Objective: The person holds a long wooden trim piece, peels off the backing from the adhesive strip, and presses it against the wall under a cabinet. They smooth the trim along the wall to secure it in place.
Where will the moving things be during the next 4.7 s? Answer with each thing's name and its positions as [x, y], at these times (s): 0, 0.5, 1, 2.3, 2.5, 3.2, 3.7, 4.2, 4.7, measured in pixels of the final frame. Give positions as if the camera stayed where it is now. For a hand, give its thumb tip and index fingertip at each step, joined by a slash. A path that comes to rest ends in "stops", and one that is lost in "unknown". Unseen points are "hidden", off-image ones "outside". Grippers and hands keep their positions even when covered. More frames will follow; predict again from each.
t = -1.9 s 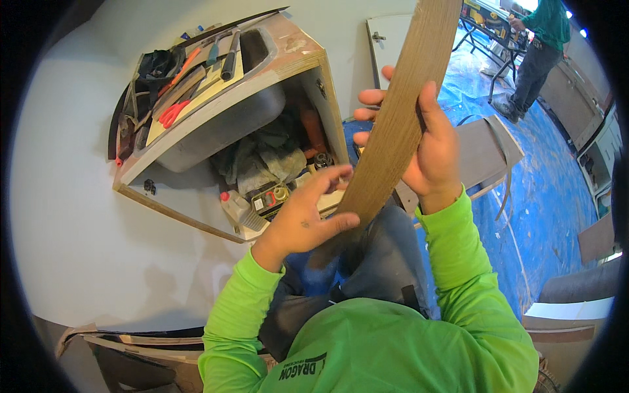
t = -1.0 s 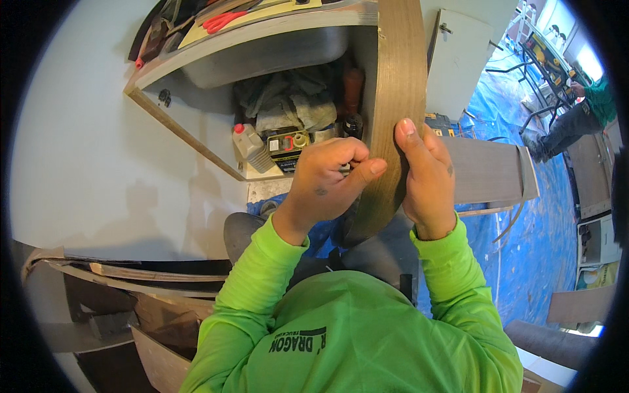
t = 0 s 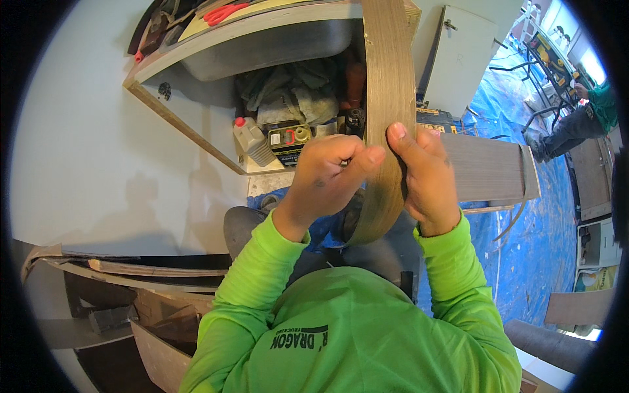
long brown wood-grain trim strip: [388, 123] [392, 124] [395, 117] [396, 119] [397, 119] [398, 122] [398, 123] [399, 129] [404, 129]
left hand: [379, 159]/[358, 171] [374, 171]/[361, 165] [376, 143]/[359, 153] [379, 153]/[363, 157] [377, 172]/[364, 161] [379, 146]/[357, 159] [368, 164]/[361, 153] [361, 126]/[358, 134] [377, 137]/[369, 142]
right hand: [403, 122]/[379, 119] [406, 122]/[380, 120] [402, 124]/[380, 121] [403, 127]/[385, 131] [408, 124]/[388, 128] [404, 127]/[385, 123] [410, 121]/[389, 119] [414, 123]/[399, 113] [414, 126]/[400, 119]

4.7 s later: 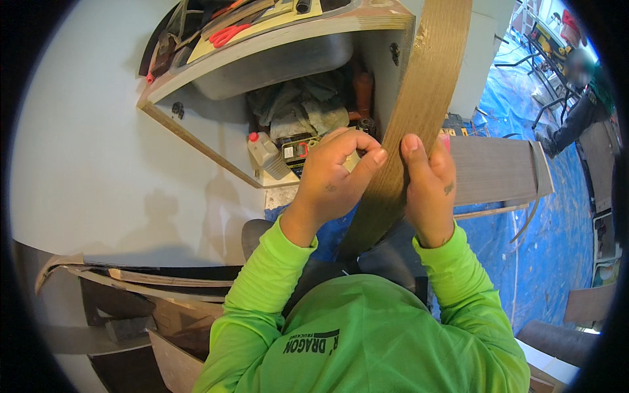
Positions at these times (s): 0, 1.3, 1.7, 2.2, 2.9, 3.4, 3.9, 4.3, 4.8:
long brown wood-grain trim strip: [403, 138] [394, 96] [398, 102] [401, 106] [396, 101] [394, 101] [401, 105] [406, 105] [396, 107]
left hand: [378, 148]/[372, 152] [368, 100]/[358, 49] [370, 92]/[367, 60] [379, 67]/[367, 79] [375, 21]/[372, 56] [383, 63]/[370, 57] [398, 54]/[367, 70] [385, 75]/[372, 73] [386, 33]/[376, 57]
right hand: [412, 134]/[399, 128] [410, 55]/[378, 54] [413, 61]/[382, 58] [417, 66]/[393, 64] [410, 71]/[386, 60] [414, 70]/[379, 61] [422, 70]/[391, 61] [427, 59]/[390, 54] [410, 79]/[385, 76]

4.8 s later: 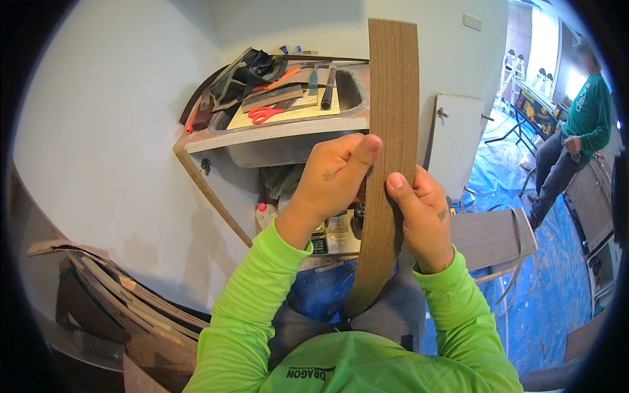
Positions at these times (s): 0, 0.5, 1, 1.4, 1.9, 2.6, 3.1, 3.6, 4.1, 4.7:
long brown wood-grain trim strip: [385, 192] [378, 190] [381, 192] [384, 191] [385, 193] [386, 191] [389, 193] [389, 194] [403, 196] [395, 193]
left hand: [383, 147]/[376, 159] [376, 154]/[370, 162] [374, 158]/[373, 166] [370, 177]/[372, 168] [370, 155]/[366, 169] [355, 150]/[353, 156] [352, 155]/[352, 162] [350, 151]/[349, 164] [365, 201]/[364, 195] [366, 169]/[361, 171]
right hand: [394, 174]/[380, 172] [389, 183]/[373, 173] [391, 185]/[375, 179] [394, 184]/[374, 178] [394, 187]/[376, 181] [397, 186]/[382, 177] [401, 187]/[387, 175] [398, 191]/[385, 179] [417, 179]/[400, 173] [407, 183]/[389, 173]

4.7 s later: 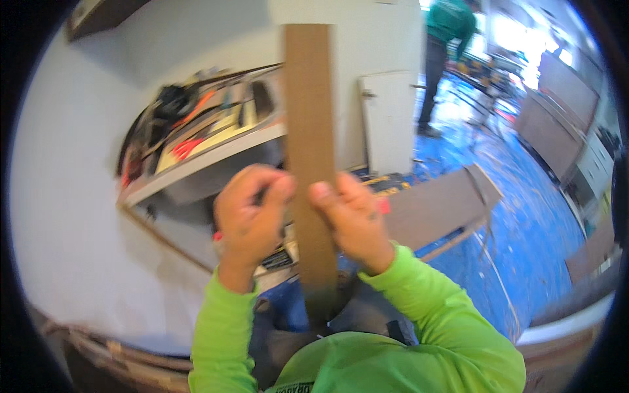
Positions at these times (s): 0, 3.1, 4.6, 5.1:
long brown wood-grain trim strip: [313, 196] [258, 233] [357, 216] [348, 207]
left hand: [278, 181]/[275, 184] [268, 262]/[227, 239] [268, 299]/[269, 301] [273, 300]/[274, 299]
right hand: [319, 184]/[301, 179] [335, 30]/[319, 30] [340, 254]/[345, 259] [322, 240]/[327, 244]

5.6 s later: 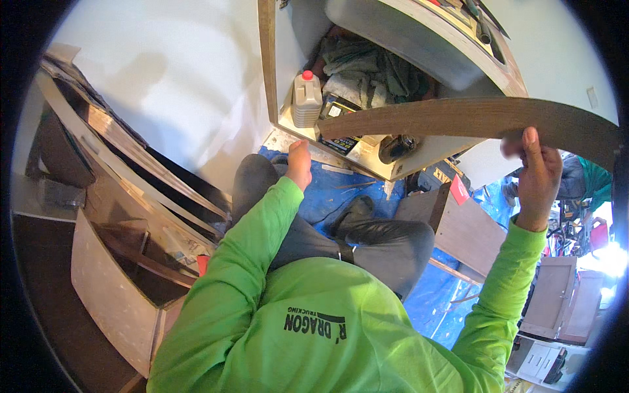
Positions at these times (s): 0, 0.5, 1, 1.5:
long brown wood-grain trim strip: [482, 116] [466, 86] [463, 100] [455, 105]
left hand: [309, 141]/[306, 138] [323, 128]/[320, 117] [311, 127]/[312, 121] [312, 136]/[310, 135]
right hand: [530, 132]/[517, 136] [546, 87]/[536, 96] [562, 108]/[550, 116] [582, 128]/[571, 120]

